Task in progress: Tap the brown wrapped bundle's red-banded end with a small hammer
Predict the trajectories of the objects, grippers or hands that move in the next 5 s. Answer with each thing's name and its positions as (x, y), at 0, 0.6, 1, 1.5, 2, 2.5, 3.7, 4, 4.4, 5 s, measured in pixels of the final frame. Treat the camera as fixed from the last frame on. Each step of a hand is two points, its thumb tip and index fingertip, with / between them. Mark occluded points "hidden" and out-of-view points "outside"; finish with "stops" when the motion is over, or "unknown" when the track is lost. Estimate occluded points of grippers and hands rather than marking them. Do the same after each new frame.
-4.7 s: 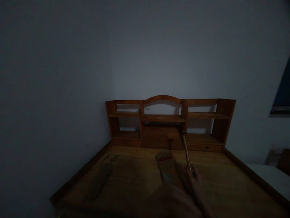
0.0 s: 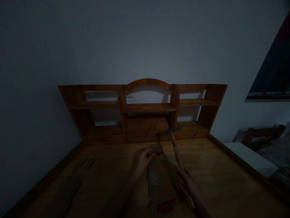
small wooden-handled hammer: (177, 154) (177, 155) (177, 155) (177, 155) (177, 155) (177, 155) (166, 164) (167, 162) (166, 163) (170, 159)

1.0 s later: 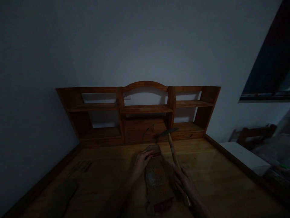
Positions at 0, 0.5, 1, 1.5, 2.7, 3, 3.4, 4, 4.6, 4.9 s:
small wooden-handled hammer: (174, 155) (174, 155) (174, 155) (174, 155) (163, 164) (164, 162) (163, 163) (167, 159) (165, 165) (164, 165)
left hand: (152, 156)/(155, 151) (152, 156)/(154, 151) (152, 155)/(154, 150) (151, 156)/(152, 154) stops

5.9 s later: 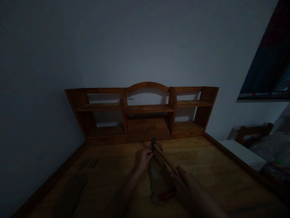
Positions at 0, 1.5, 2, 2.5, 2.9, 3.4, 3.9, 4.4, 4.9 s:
small wooden-handled hammer: (166, 159) (167, 159) (167, 159) (167, 158) (168, 159) (170, 156) (172, 155) (168, 159) (167, 159)
right hand: (176, 177)/(176, 169) (178, 180)/(176, 170) (176, 174)/(178, 167) (177, 175)/(177, 168) (176, 176)/(177, 168) (177, 171)/(177, 169) (179, 170)/(177, 169) (176, 175)/(175, 173) (176, 175)/(175, 172)

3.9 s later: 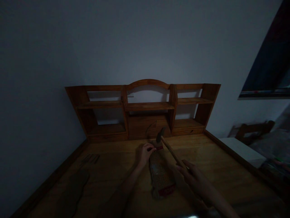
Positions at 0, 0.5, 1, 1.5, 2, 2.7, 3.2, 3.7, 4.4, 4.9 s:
small wooden-handled hammer: (172, 152) (168, 156) (168, 155) (168, 157) stops
right hand: (179, 166)/(177, 165) (175, 171)/(175, 169) (176, 171)/(175, 168) (175, 172)/(174, 173) (175, 173)/(174, 168) (174, 172)/(173, 169) (174, 172)/(173, 171) (174, 172)/(173, 169) (174, 173)/(173, 169) (173, 174)/(172, 172)

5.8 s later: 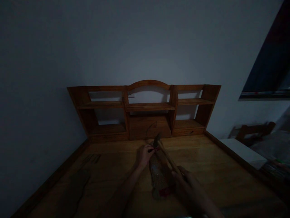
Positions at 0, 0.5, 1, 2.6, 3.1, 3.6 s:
small wooden-handled hammer: (168, 156) (171, 157) (170, 156) (188, 158) (180, 157) (174, 159)
left hand: (154, 150)/(155, 149) (156, 150)/(155, 150) (155, 150)/(155, 150) (122, 144)/(120, 145) unknown
right hand: (176, 172)/(173, 172) (178, 168)/(176, 167) (177, 170)/(177, 168) (196, 176)/(193, 172) (189, 176)/(188, 165) (183, 175)/(180, 163)

